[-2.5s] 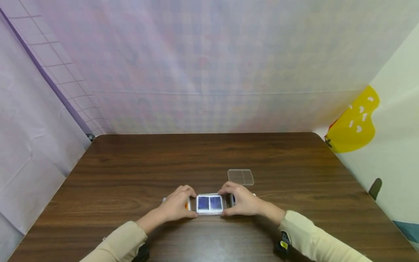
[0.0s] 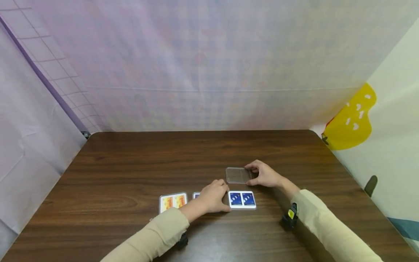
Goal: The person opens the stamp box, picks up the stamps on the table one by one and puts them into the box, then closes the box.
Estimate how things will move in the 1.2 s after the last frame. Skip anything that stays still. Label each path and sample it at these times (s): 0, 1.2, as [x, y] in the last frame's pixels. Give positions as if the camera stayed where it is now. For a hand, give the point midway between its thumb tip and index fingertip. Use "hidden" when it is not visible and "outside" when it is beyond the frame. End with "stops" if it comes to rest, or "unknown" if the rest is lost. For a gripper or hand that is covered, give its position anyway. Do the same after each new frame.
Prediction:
clear plastic box lid: [238, 175] [243, 199]
right hand: [251, 174] [256, 198]

